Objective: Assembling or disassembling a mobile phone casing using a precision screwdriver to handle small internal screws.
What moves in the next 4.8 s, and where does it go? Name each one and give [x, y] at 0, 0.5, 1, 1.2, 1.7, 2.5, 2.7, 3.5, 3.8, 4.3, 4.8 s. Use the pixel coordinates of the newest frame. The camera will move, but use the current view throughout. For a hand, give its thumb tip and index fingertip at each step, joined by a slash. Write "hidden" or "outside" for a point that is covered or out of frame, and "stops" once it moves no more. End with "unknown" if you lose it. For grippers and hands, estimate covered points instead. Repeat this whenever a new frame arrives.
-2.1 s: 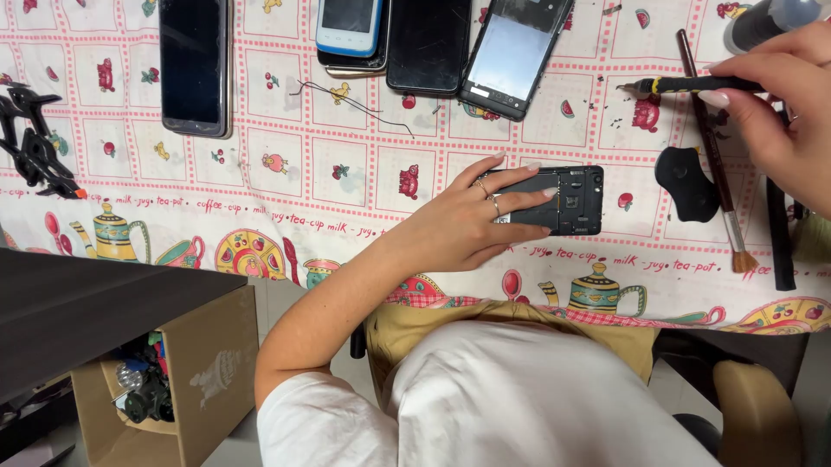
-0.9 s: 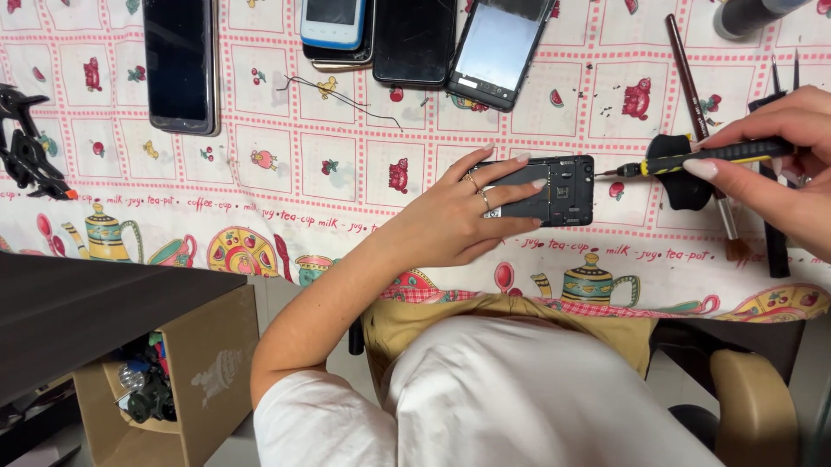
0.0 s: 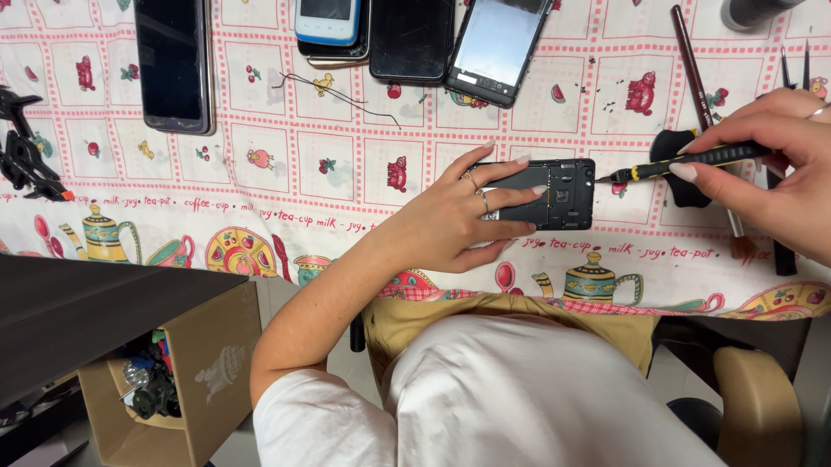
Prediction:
black and yellow precision screwdriver: [683, 162] [683, 161] [680, 162] [669, 175] [637, 204] [645, 202] [633, 203] [635, 201] [645, 202] stops
black phone with exposed inner casing: [534, 196] [534, 195] [534, 196] [526, 197] [530, 212] stops
left hand: [510, 240]/[532, 230] [508, 238]/[532, 232] [507, 237]/[532, 231] [507, 240]/[535, 233] [512, 254]/[538, 249] [513, 251]/[549, 235] stops
right hand: [683, 164]/[693, 145] [684, 162]/[693, 143] [681, 165]/[689, 145] [677, 178]/[667, 165] [657, 208]/[662, 193] [642, 217]/[685, 200] [694, 204]/[658, 195] [691, 195]/[661, 188] [693, 209]/[652, 197] [691, 203]/[652, 189] [651, 210]/[684, 184]

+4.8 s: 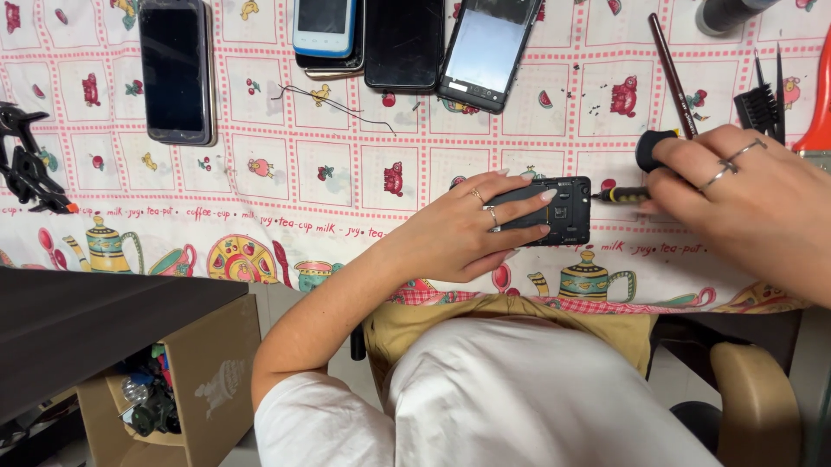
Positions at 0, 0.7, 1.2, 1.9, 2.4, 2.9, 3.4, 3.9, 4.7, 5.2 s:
black and yellow precision screwdriver: [639, 193] [622, 196] [621, 208] [612, 213] [615, 211] [616, 213] [627, 209] [693, 121] [693, 82] [700, 95]
left hand: [514, 248]/[546, 232] [506, 250]/[544, 239] [510, 251]/[540, 249] stops
right hand: [642, 206]/[672, 180] [680, 206]/[641, 195] [683, 203]/[649, 208] [630, 228]/[664, 226] [687, 208]/[644, 200] [694, 205]/[666, 218] [688, 216]/[661, 201] [707, 134]/[712, 102] [715, 92]/[712, 69] [727, 102]/[719, 80]

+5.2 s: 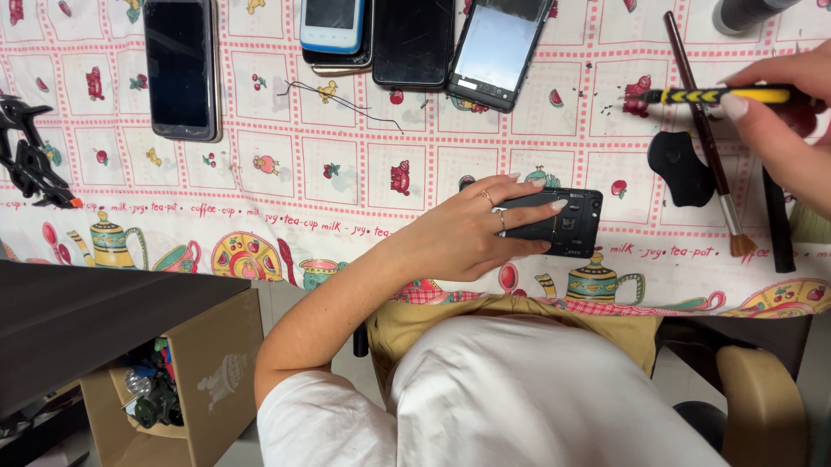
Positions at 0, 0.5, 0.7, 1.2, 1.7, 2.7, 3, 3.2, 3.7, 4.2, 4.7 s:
black and yellow precision screwdriver: [714, 96] [684, 178] [678, 181] [662, 183] [645, 188] [627, 209] [625, 208] [639, 207] [628, 207] [643, 203] [636, 207]
black phone with exposed inner casing: [532, 218] [533, 217] [533, 218] [532, 217] [533, 217] [538, 234] stops
left hand: [516, 248]/[546, 249] [517, 245]/[547, 246] [517, 245]/[548, 247] [517, 246]/[547, 246] [518, 247]/[547, 246] [528, 266]/[556, 263] stops
right hand: [741, 105]/[733, 81] [692, 182]/[685, 164] [686, 181]/[678, 164] [671, 187]/[661, 169] [661, 192]/[651, 176] [635, 225]/[667, 201] [701, 215]/[665, 205] [615, 227]/[702, 211] [687, 202]/[654, 194] [632, 220]/[683, 194] [686, 202]/[669, 197]

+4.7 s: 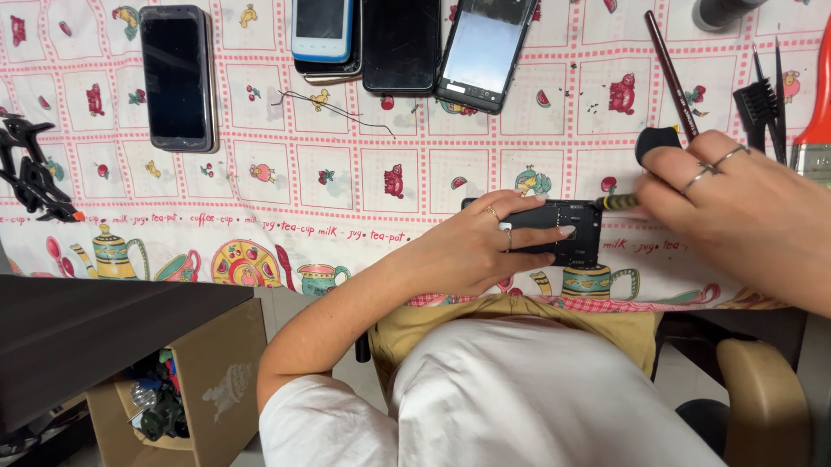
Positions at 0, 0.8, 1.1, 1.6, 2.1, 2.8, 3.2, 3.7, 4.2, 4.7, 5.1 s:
black and yellow precision screwdriver: [628, 201] [620, 199] [620, 199] [609, 203] [636, 202] [645, 199] [634, 194] [621, 189] [610, 184] [707, 60] [724, 73]
black phone with exposed inner casing: [532, 232] [532, 232] [532, 232] [531, 232] [530, 231] [528, 232] [531, 230] [531, 231] [530, 231] [528, 207] [524, 207]
left hand: [521, 265]/[551, 259] [518, 267]/[550, 260] [519, 265]/[550, 260] [518, 266]/[549, 259] [517, 262]/[548, 258] [516, 266]/[548, 261] [511, 263]/[547, 259] [515, 266]/[548, 259] [526, 263]/[550, 257] [465, 221]/[505, 224] [560, 280]/[553, 198]
right hand: [678, 194]/[660, 190] [657, 185]/[655, 181] [628, 201]/[648, 187] [676, 199]/[626, 188] [660, 216]/[639, 187] [637, 231]/[649, 210] [631, 196]/[645, 220] [635, 202]/[636, 227] [635, 192]/[667, 196] [701, 61]/[716, 44] [751, 39]/[753, 68]

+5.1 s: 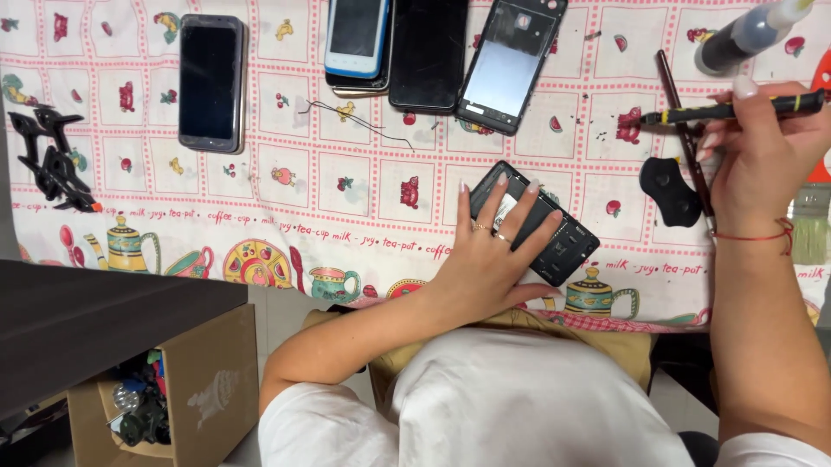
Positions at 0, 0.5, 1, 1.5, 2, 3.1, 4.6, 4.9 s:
black and yellow precision screwdriver: [721, 112] [712, 109] [723, 117] [666, 215] [640, 224] [631, 205] [630, 212] [631, 213]
black phone with exposed inner casing: [531, 223] [532, 222] [531, 216] [518, 198] stops
left hand: [561, 295]/[560, 216] [562, 292]/[563, 219] [551, 287]/[562, 214] [505, 277]/[549, 223] [517, 275]/[548, 225] [517, 272]/[537, 228] [516, 271]/[538, 234] [515, 271]/[539, 234]
right hand: [745, 83]/[747, 109] [730, 81]/[734, 105] [747, 90]/[754, 109] [674, 184]/[670, 200] [644, 197]/[640, 209] [632, 174]/[638, 190] [632, 186]/[638, 198] [632, 187]/[639, 198]

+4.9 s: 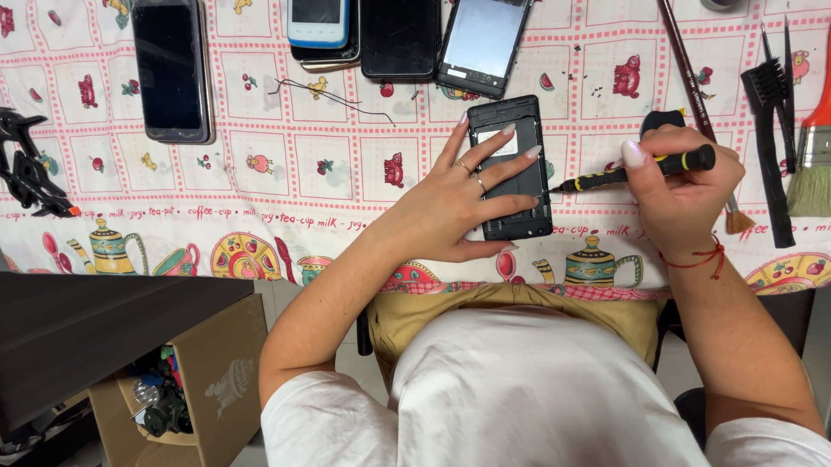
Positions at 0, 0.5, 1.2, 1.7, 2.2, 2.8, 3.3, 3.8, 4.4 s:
black and yellow precision screwdriver: [631, 174] [631, 173] [593, 167] [558, 188] [584, 173] [580, 184] [582, 183] [559, 185] [554, 187]
right hand: [632, 145]/[639, 158] [629, 145]/[636, 156] [571, 184]/[585, 114] [628, 187]/[601, 188] [619, 176]/[597, 186] [615, 173]/[591, 188] [628, 172]/[593, 193] [566, 189]/[602, 187] [591, 174]/[596, 188]

